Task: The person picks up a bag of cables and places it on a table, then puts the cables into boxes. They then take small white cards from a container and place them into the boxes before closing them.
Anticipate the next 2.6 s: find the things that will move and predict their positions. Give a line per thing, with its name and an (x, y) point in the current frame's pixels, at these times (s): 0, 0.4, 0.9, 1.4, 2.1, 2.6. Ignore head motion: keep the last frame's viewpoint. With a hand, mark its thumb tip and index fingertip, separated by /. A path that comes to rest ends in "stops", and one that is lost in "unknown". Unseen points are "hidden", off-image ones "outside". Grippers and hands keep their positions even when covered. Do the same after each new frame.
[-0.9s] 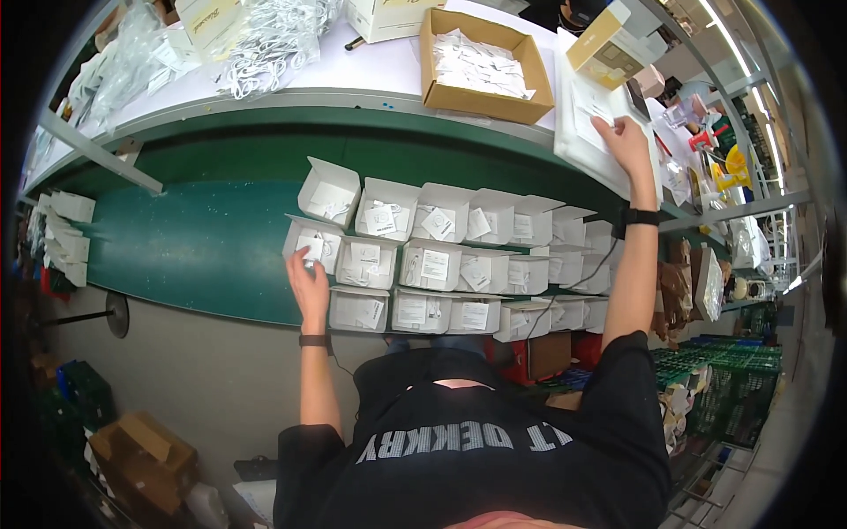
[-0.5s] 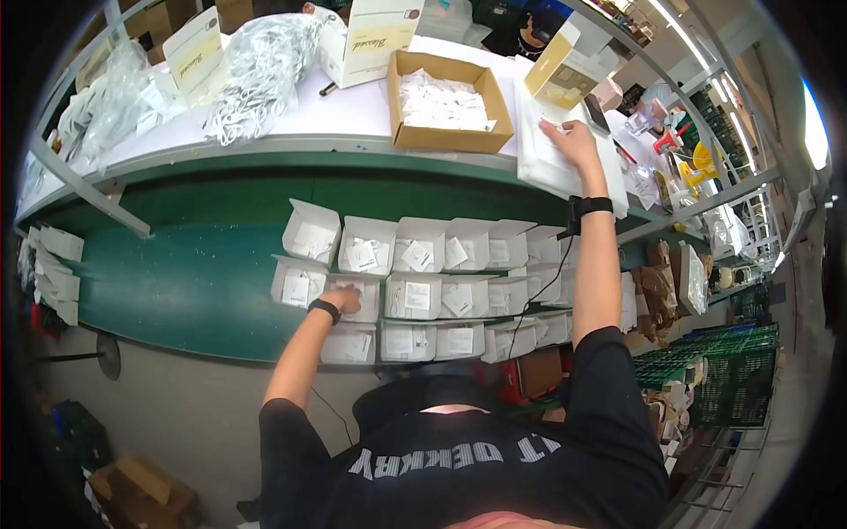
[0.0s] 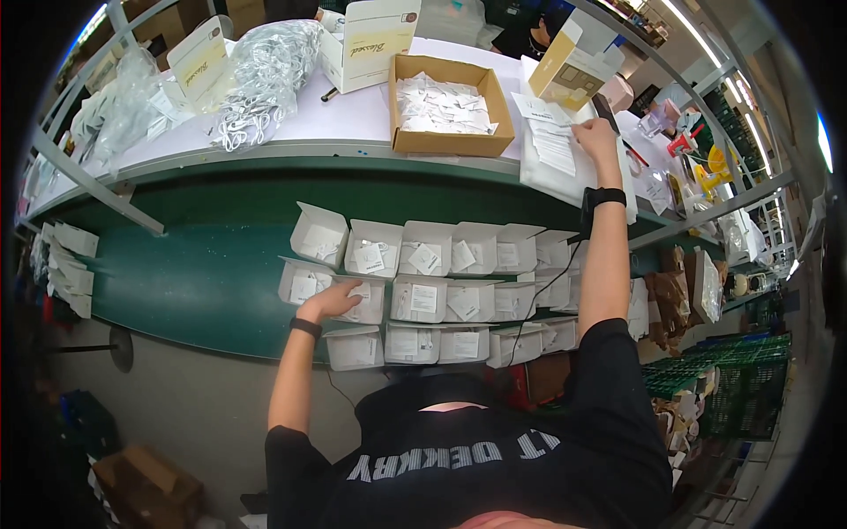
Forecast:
small white card: (556, 135) (549, 135) (540, 136) (567, 93) (332, 217) (354, 221)
left hand: (359, 300)/(361, 285) (361, 290)/(362, 270) (354, 310)/(359, 287) (238, 330)/(241, 319) (248, 370)/(250, 361) (250, 311)/(243, 296)
right hand: (570, 127)/(582, 131) (525, 108)/(539, 110) (555, 121)/(561, 126) (587, 108)/(599, 109) (343, 225)/(351, 213) (365, 223)/(372, 211)

